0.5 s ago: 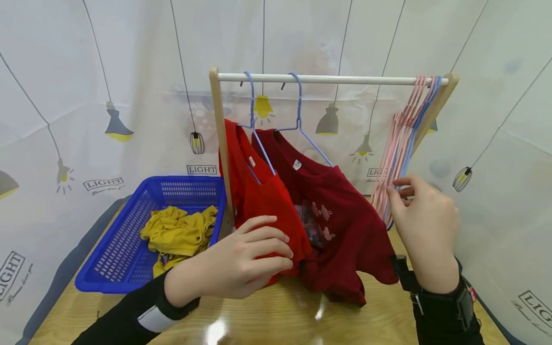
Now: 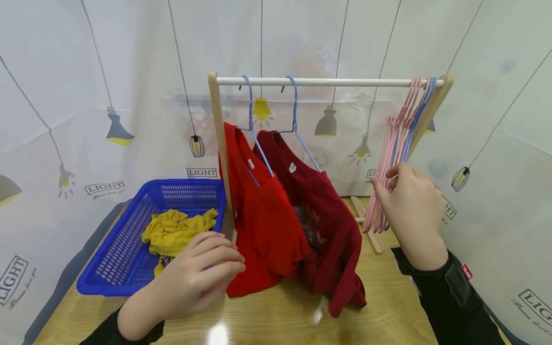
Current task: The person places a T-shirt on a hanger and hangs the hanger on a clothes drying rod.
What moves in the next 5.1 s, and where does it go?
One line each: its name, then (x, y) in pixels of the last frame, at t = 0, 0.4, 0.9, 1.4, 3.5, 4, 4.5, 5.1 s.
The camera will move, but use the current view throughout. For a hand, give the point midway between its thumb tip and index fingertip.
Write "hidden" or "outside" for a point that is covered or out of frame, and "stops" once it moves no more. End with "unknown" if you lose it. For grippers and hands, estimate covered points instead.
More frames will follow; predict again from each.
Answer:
pink plastic hanger: hidden hidden (397, 157) (405, 164) (434, 271) (377, 266) (341, 285) (321, 274)
left hand: (243, 268) (221, 275) (216, 283) (215, 283) (215, 278) (194, 262) (183, 231) (195, 216)
right hand: (377, 180) (379, 172) (392, 172) (399, 172) (472, 249) (416, 259) (383, 272) (358, 264)

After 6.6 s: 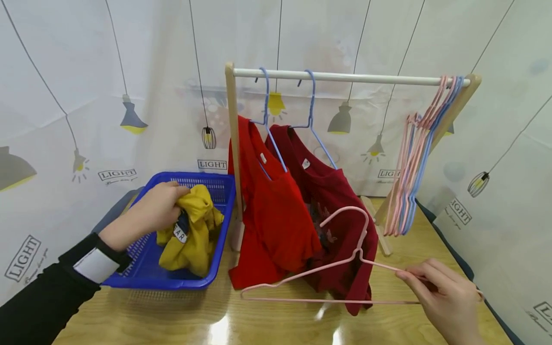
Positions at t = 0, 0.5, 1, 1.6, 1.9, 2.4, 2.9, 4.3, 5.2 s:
yellow printed T-shirt: (193, 230) (204, 198) hidden (284, 227) (284, 240) (280, 265) (289, 285) (270, 285) (275, 292)
pink plastic hanger: (358, 266) (369, 266) (380, 268) (386, 277) (390, 278) (395, 277) (406, 280) (424, 269) (447, 269)
left hand: (190, 198) (196, 163) (209, 131) (251, 192) (256, 225) (257, 281) (258, 319) (267, 216) (263, 235)
right hand: (394, 269) (405, 267) (418, 271) (427, 281) (434, 282) (439, 283) (454, 286) (470, 280) (502, 280)

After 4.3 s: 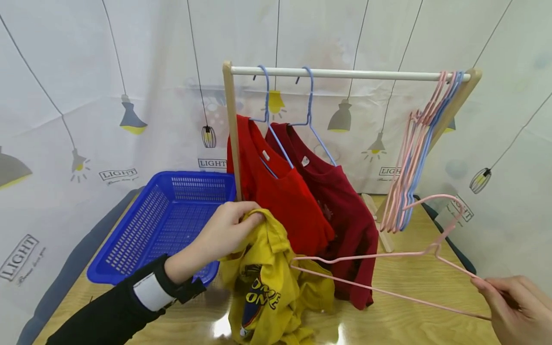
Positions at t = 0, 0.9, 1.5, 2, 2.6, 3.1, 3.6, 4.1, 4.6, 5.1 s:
yellow printed T-shirt: (269, 283) (274, 290) (277, 289) (276, 285) (270, 277) (264, 272) (267, 285) (266, 289) stops
pink plastic hanger: (424, 266) (448, 267) (445, 265) (443, 265) (444, 263) (450, 263) (444, 264) (441, 262) (435, 257) (427, 249)
left hand: (266, 215) (262, 234) (254, 269) (249, 254) (247, 203) (242, 192) (258, 228) (267, 230) (261, 234) (261, 239)
right hand: (471, 277) (503, 277) (492, 276) (492, 275) (495, 274) (498, 274) (489, 277) (484, 273) (476, 271) (472, 259)

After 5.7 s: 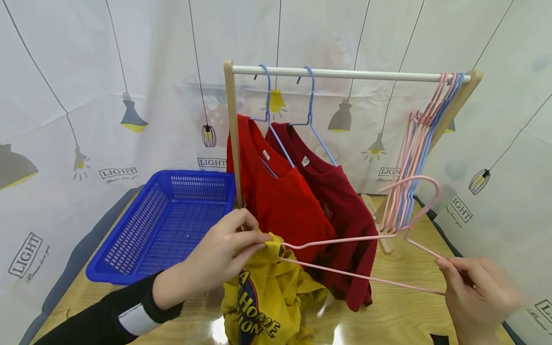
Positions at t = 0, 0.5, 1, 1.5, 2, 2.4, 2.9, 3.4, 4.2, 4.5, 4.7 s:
yellow printed T-shirt: (266, 292) (266, 293) (266, 287) (267, 293) (264, 286) (261, 287) (253, 289) (256, 292) (259, 300) (255, 299) (249, 296)
pink plastic hanger: (392, 249) (375, 250) (372, 252) (370, 245) (366, 246) (368, 247) (367, 247) (358, 245) (330, 247) (320, 247) (307, 243)
left hand: (268, 240) (278, 235) (289, 217) (285, 229) (227, 247) (221, 242) (224, 234) (245, 240) (255, 245) (244, 242) (232, 236)
right hand: (437, 253) (415, 255) (403, 258) (403, 253) (398, 253) (402, 255) (400, 255) (388, 252) (363, 255) (349, 255) (338, 254)

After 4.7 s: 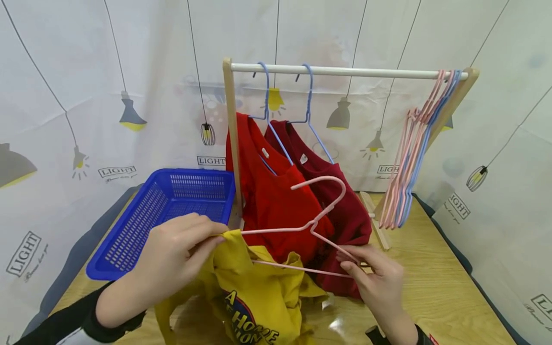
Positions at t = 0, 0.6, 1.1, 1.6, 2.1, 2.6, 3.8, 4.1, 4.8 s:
yellow printed T-shirt: (248, 292) (234, 292) (230, 296) (224, 295) (225, 286) (231, 286) (240, 290) (240, 290) (245, 285)
pink plastic hanger: (306, 240) (273, 226) (263, 223) (244, 215) (230, 204) (233, 204) (232, 215) (227, 215) (217, 211)
left hand: (232, 233) (196, 228) (185, 232) (170, 230) (162, 223) (175, 221) (200, 228) (201, 229) (187, 230)
right hand: (337, 251) (341, 243) (289, 262) (286, 260) (316, 248) (330, 248) (323, 251) (327, 250) (346, 245)

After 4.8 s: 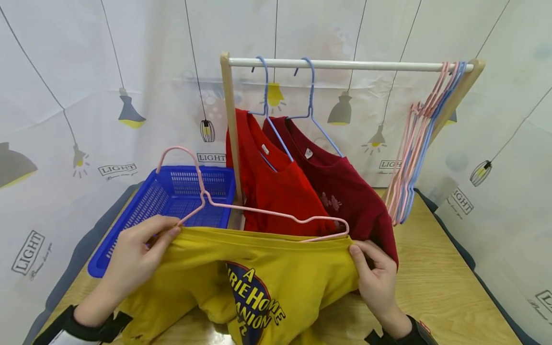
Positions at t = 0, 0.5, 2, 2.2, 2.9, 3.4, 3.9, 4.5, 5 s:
yellow printed T-shirt: (246, 283) (248, 285) (261, 288) (260, 290) (260, 289) (266, 278) (267, 270) (256, 273) (265, 277)
pink plastic hanger: (217, 209) (219, 215) (249, 227) (256, 228) (269, 222) (296, 208) (310, 198) (308, 199) (299, 207)
left hand: (187, 228) (187, 231) (213, 237) (220, 237) (226, 227) (196, 220) (160, 222) (147, 230) (157, 261)
right hand: (348, 242) (350, 244) (346, 243) (331, 251) (331, 251) (352, 242) (362, 234) (363, 234) (358, 237)

